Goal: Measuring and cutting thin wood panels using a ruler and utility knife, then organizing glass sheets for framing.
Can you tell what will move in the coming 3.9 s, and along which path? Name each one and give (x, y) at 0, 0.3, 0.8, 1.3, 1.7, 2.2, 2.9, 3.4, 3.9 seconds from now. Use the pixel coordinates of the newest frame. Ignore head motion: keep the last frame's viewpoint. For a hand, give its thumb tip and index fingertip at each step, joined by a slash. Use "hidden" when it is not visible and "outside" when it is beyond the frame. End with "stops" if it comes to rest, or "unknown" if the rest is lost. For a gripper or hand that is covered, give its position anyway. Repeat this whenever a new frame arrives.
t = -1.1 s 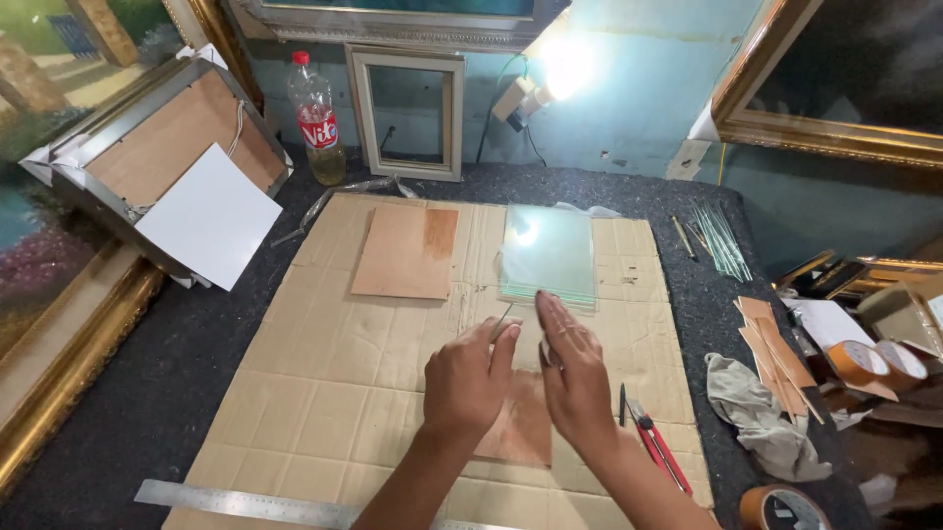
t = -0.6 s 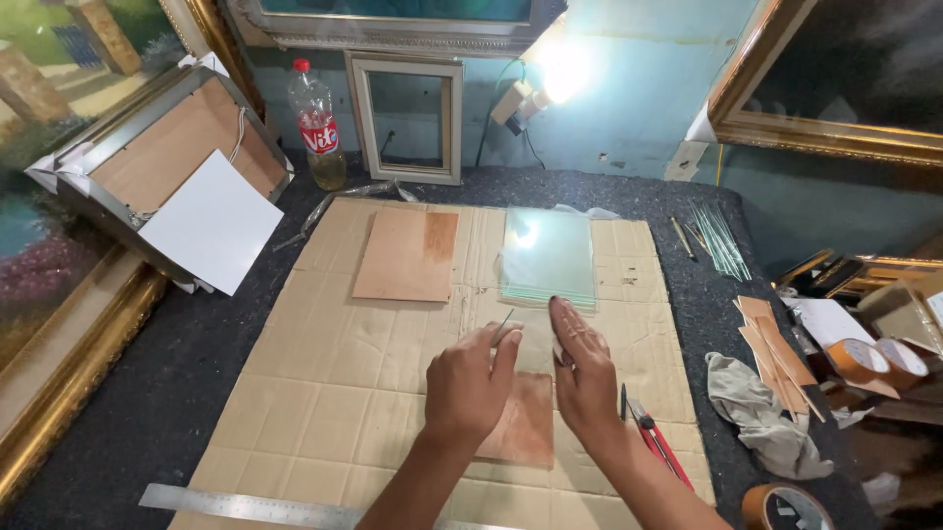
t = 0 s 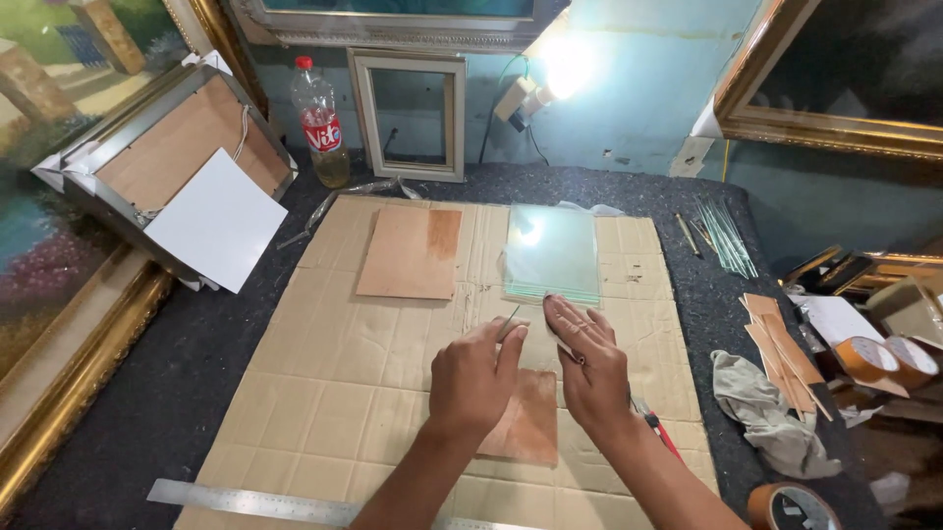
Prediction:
small dark sanding piece: (567, 350) (562, 356) (563, 360) (551, 365) (555, 366) (555, 355) (550, 353) (533, 353) (544, 352)
left hand: (519, 331)/(516, 329) (523, 334)/(519, 333) (513, 343)/(514, 339) (532, 341)/(533, 335) (532, 336)/(530, 345) (527, 338)/(528, 333) (529, 335)/(528, 329) (510, 328)/(509, 330) (512, 335)/(514, 334)
right hand: (562, 337)/(544, 308) (558, 338)/(536, 315) (559, 345)/(547, 317) (554, 353)/(557, 305) (549, 355)/(554, 305) (548, 352)/(558, 300) (543, 342)/(548, 293) (526, 345)/(525, 296) (544, 347)/(541, 300)

